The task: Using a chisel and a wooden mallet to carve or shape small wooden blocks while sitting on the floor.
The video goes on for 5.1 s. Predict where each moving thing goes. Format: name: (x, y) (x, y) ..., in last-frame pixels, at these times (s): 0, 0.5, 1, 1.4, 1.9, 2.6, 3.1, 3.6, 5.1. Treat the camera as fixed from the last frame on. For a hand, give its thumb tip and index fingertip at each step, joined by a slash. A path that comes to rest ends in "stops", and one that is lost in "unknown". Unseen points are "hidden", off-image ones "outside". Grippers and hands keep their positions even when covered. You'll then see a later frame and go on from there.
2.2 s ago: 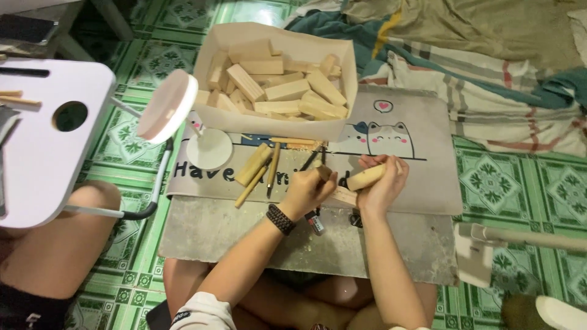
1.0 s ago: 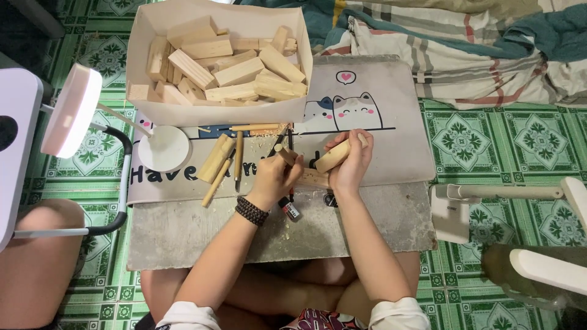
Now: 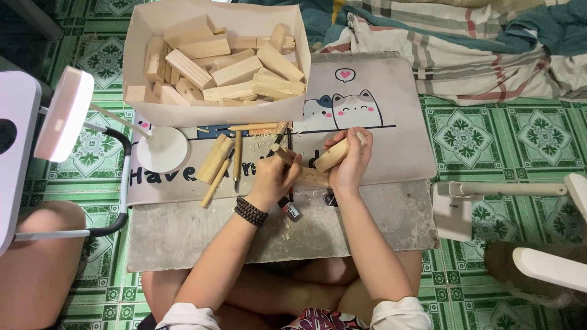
pale wooden mallet block: (334, 155) (334, 154) (334, 154) (334, 154) (334, 154) (283, 115) (271, 114) (256, 128) (271, 90)
brown wooden-handled chisel: (283, 154) (284, 154) (283, 154) (283, 154) (285, 155) (289, 156) (292, 157) hidden (296, 156)
left hand: (298, 156)/(293, 167) (298, 156)/(295, 165) (298, 155)/(294, 166) (297, 154)/(294, 167) (299, 154)/(292, 168) (308, 162)/(295, 170) (307, 162)/(294, 169) (313, 162)/(301, 168) (305, 160)/(295, 165)
right hand: (353, 128)/(353, 132) (353, 128)/(353, 131) (352, 128)/(353, 132) (352, 128)/(354, 131) (351, 129)/(353, 132) (250, 104)/(257, 125) (244, 108)/(250, 130) (229, 125)/(239, 142) (239, 81)/(264, 97)

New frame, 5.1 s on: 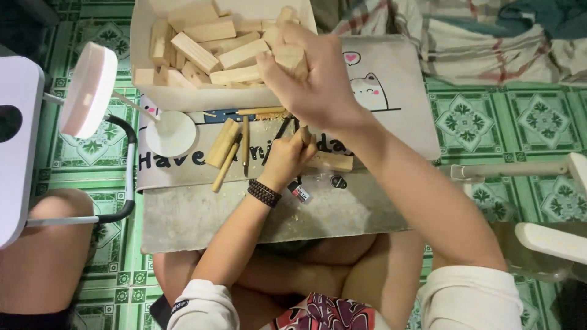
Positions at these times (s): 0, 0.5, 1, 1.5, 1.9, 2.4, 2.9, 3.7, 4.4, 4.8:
pale wooden mallet block: (290, 62) (289, 77) (339, 127) (341, 129) (340, 132) (338, 133) (338, 132) (311, 100) (351, 64) (303, 93)
brown wooden-handled chisel: (304, 137) (297, 134) (290, 131) (286, 137) (287, 138) (287, 138) (293, 140) (299, 142) (304, 143) (306, 142)
left hand: (313, 140)/(303, 145) (310, 142)/(300, 149) (303, 134)/(300, 144) (299, 137)/(300, 150) (301, 141)/(301, 149) (301, 139)/(301, 148) (303, 140)/(300, 151) (312, 146)/(301, 156) (310, 144)/(305, 148) (313, 152)/(299, 156)
right hand: (260, 53)/(283, 70) (262, 78)/(276, 92) (351, 93)/(350, 108) (357, 96)/(354, 110) (352, 97)/(351, 111) (351, 97)/(351, 112) (350, 97)/(349, 112) (296, 84)/(299, 94) (314, 52)/(315, 73) (276, 92)/(285, 105)

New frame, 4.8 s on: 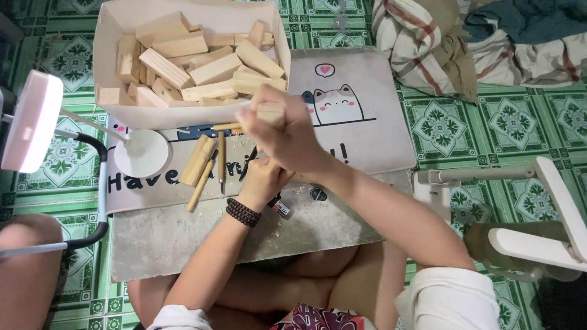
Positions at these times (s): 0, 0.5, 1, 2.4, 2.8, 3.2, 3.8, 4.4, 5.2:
pale wooden mallet block: (270, 116) (310, 99) (319, 95) (319, 133) (316, 135) (285, 119) (262, 128) (263, 121) (300, 126)
brown wooden-handled chisel: (282, 158) (283, 158) (276, 153) (264, 150) (269, 161) (270, 160) hidden hidden (247, 134)
left hand: (292, 165)/(278, 170) (291, 160)/(285, 163) (294, 157)/(283, 167) (282, 152)/(278, 168) (283, 158)/(274, 174) (289, 159)/(275, 175) (287, 160)/(278, 171) (292, 160)/(279, 172) (249, 135)/(244, 138)
right hand: (241, 116)/(252, 128) (258, 88)/(268, 100) (267, 77)/(277, 104) (308, 112)/(309, 130) (305, 117)/(305, 131) (265, 108)/(259, 138) (231, 116)/(240, 144) (235, 112)/(243, 142) (292, 132)/(299, 111)

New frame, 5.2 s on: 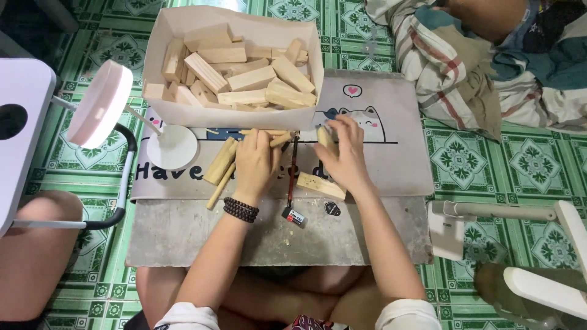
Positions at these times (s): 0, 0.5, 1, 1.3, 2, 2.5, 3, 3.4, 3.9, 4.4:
carved rectangular wooden block: (321, 186) (325, 142) (324, 138) (322, 147) (317, 143) (318, 142) (318, 142) (314, 145) (315, 148) (315, 141)
thin black carving knife: hidden hidden (288, 139) (298, 148) (299, 147) stops
left hand: (275, 142)/(270, 145) (284, 150)/(275, 148) (283, 143)/(279, 142) (299, 150)/(299, 143) (303, 156)/(303, 151) (301, 156)/(301, 152) (300, 157)/(300, 155) (298, 157)/(301, 157) (302, 155)/(307, 160) (300, 156)/(303, 153)
right hand: (317, 145)/(327, 125) (316, 154)/(329, 133) (314, 143)/(329, 116) (309, 148)/(321, 119) (303, 150)/(317, 126) (305, 149)/(319, 126) (303, 150)/(320, 127) (303, 144)/(312, 135) (304, 145)/(310, 128) (307, 146)/(314, 129)

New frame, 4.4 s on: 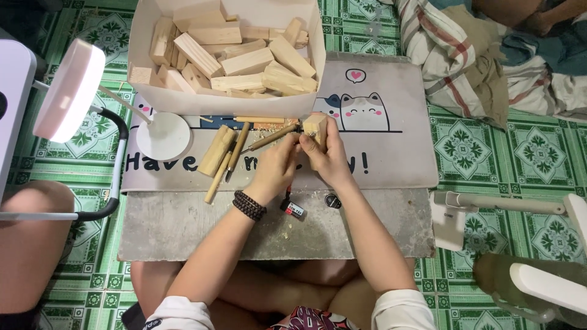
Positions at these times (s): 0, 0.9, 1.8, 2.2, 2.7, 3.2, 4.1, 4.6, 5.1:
carved rectangular wooden block: (315, 131) (313, 134) (309, 139) (310, 136) (311, 137) (310, 138) (312, 142) (313, 150) (310, 136)
right hand: (306, 136)/(314, 118) (302, 134)/(311, 112) (305, 137)/(312, 109) (299, 138)/(308, 109) (299, 141)/(310, 117) (299, 139)/(309, 118) (299, 136)/(305, 117) (331, 124)/(301, 120) (296, 142)/(305, 117)

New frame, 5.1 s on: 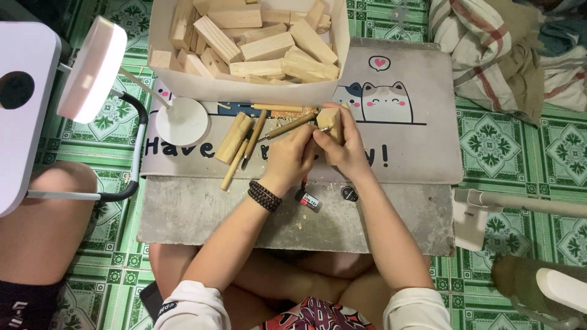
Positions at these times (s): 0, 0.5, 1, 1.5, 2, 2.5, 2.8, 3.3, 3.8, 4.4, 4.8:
carved rectangular wooden block: (329, 126) (328, 132) (331, 129) (321, 124) (321, 125) (319, 124) (328, 123) (327, 145) (332, 111) (345, 107) (343, 109)
thin black carving knife: (316, 128) (313, 128) (307, 126) (297, 132) (290, 130) (291, 130) (288, 132) (291, 135) (294, 132) (316, 135) (316, 136)
left hand: (314, 138)/(319, 132) (311, 137)/(315, 134) (309, 128)/(310, 125) (309, 130)/(308, 122) (316, 128)/(312, 126) (312, 130)/(308, 131) (307, 130)/(304, 128) (312, 125)/(312, 114) (315, 128)/(316, 132) (323, 143)/(322, 140) (316, 143)/(314, 141)
right hand: (314, 132)/(325, 106) (315, 128)/(325, 106) (321, 131)/(332, 98) (321, 137)/(327, 100) (310, 134)/(324, 103) (316, 136)/(326, 104) (317, 129)/(340, 115) (327, 138)/(314, 122) (327, 124)/(329, 110) (325, 135)/(345, 97) (319, 135)/(359, 86)

